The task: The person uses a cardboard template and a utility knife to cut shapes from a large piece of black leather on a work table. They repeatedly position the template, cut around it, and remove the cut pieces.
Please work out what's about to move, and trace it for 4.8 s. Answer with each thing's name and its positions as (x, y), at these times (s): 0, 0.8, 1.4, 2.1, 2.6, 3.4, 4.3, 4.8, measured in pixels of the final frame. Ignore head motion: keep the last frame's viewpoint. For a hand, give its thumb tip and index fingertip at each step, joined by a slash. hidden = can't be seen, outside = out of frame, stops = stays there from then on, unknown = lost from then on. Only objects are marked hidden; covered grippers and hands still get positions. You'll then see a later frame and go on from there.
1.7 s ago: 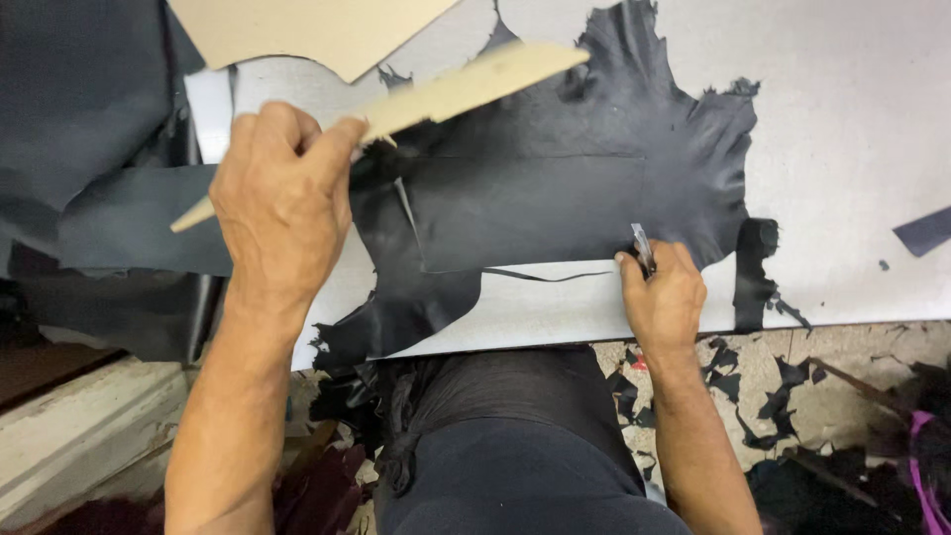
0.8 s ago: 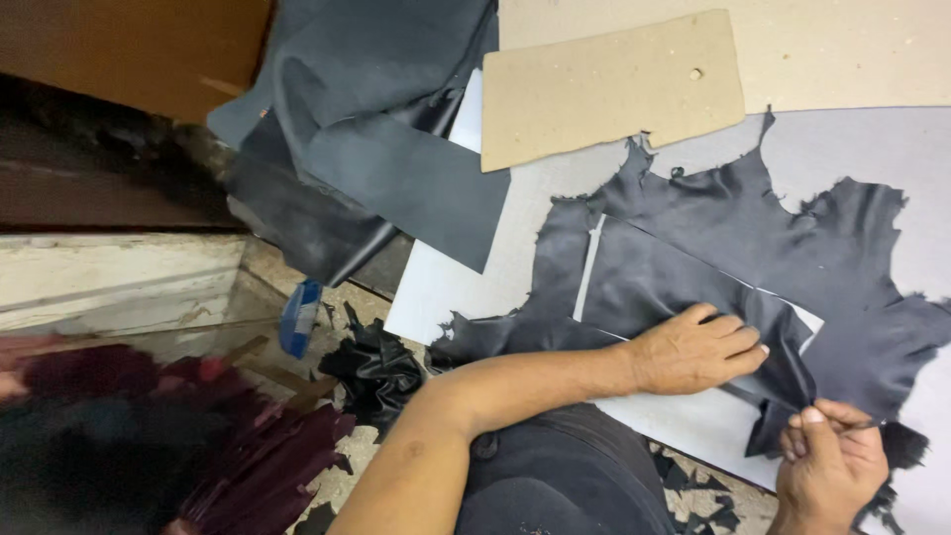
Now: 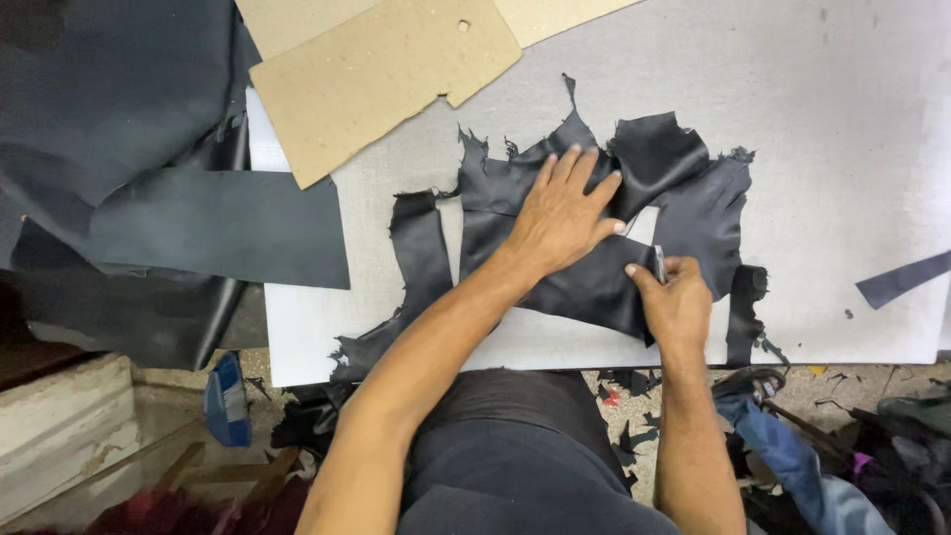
metal utility knife: (660, 265) (724, 380) (661, 235) (590, 284) (540, 319) (595, 201) (610, 284) (869, 7)
glossy black leather rectangle: (562, 279) (662, 374) (525, 232) (525, 232) (525, 232) hidden (519, 241) hidden
matte dark grey leather rectangle: (226, 226) (226, 226) (215, 229) (515, 290) (513, 268) (498, 262) (530, 277) (698, 29)
ragged black leather remnant: (594, 166) (552, 178) stops
left hand: (620, 233)/(616, 178) (660, 383)/(716, 283) (312, 250)/(304, 239) (427, 300)/(448, 279) (420, 269)/(394, 245) (399, 260)/(369, 237) (463, 254)/(475, 221) outside
right hand: (631, 266)/(664, 268) (710, 375)/(717, 356) (639, 234)/(649, 223) (590, 324)/(592, 301) (551, 323)/(541, 283) (584, 230)/(594, 196) (610, 262)/(621, 254) (823, 13)/outside

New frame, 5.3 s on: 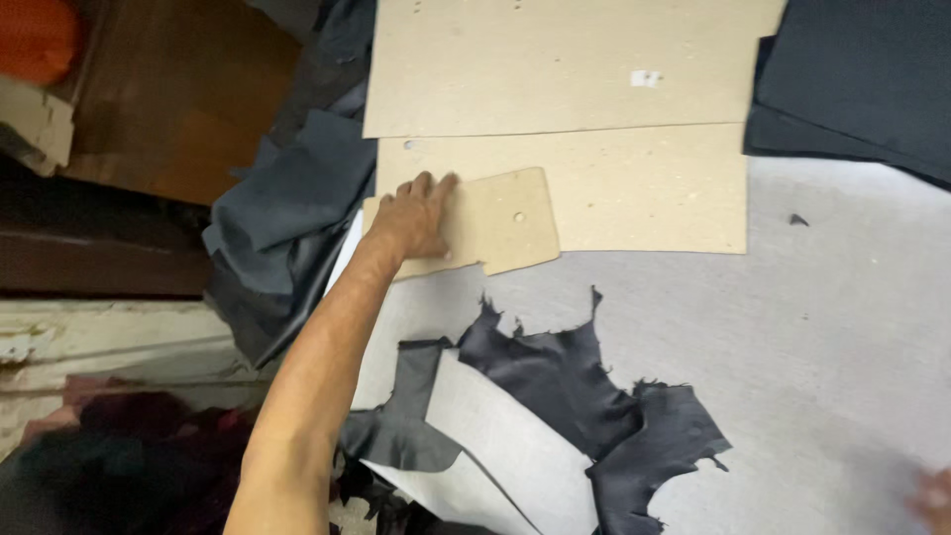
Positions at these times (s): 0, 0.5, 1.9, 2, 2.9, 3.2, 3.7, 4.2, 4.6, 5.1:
small rectangular cardboard template: (465, 223) (229, 322) hidden hidden hidden hidden hidden hidden outside outside
metal utility knife: hidden hidden outside outside (673, 423) (544, 407) (676, 370) (809, 333) (570, 418) (498, 460)
ragged black leather remnant: (562, 383) (562, 383) (506, 418) (523, 384) (468, 377) (407, 366) outside hidden hidden hidden
left hand: (454, 245)/(459, 164) (267, 381)/(252, 370) (354, 478)/(355, 459) (352, 452)/(351, 435) (433, 373)/(426, 366) (525, 379)/(553, 360) (536, 394)/(527, 348) (542, 394)/(525, 345) (560, 427)/(533, 368) outside

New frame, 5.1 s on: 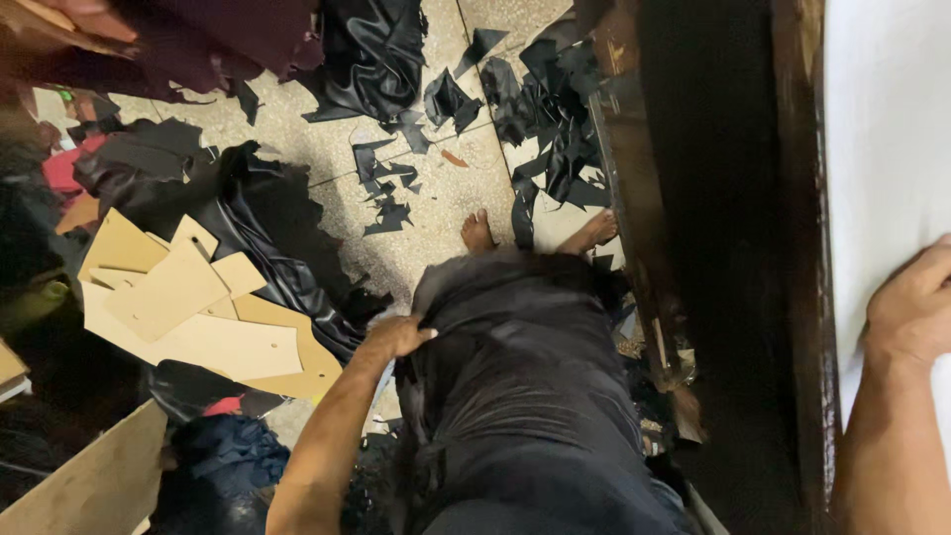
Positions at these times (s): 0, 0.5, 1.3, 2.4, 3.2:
metal utility knife: (738, 232) (576, 200) hidden hidden (893, 476)
large black leather piece with holes: hidden hidden (547, 74) (785, 408) outside
left hand: (442, 333)/(424, 313) (493, 310)/(475, 287) (489, 317)/(454, 290) (735, 335)/(765, 330) outside
right hand: outside/(925, 240) (580, 194)/(577, 182) (539, 99)/(538, 88) (850, 492)/(860, 489) (896, 457)/(920, 458)

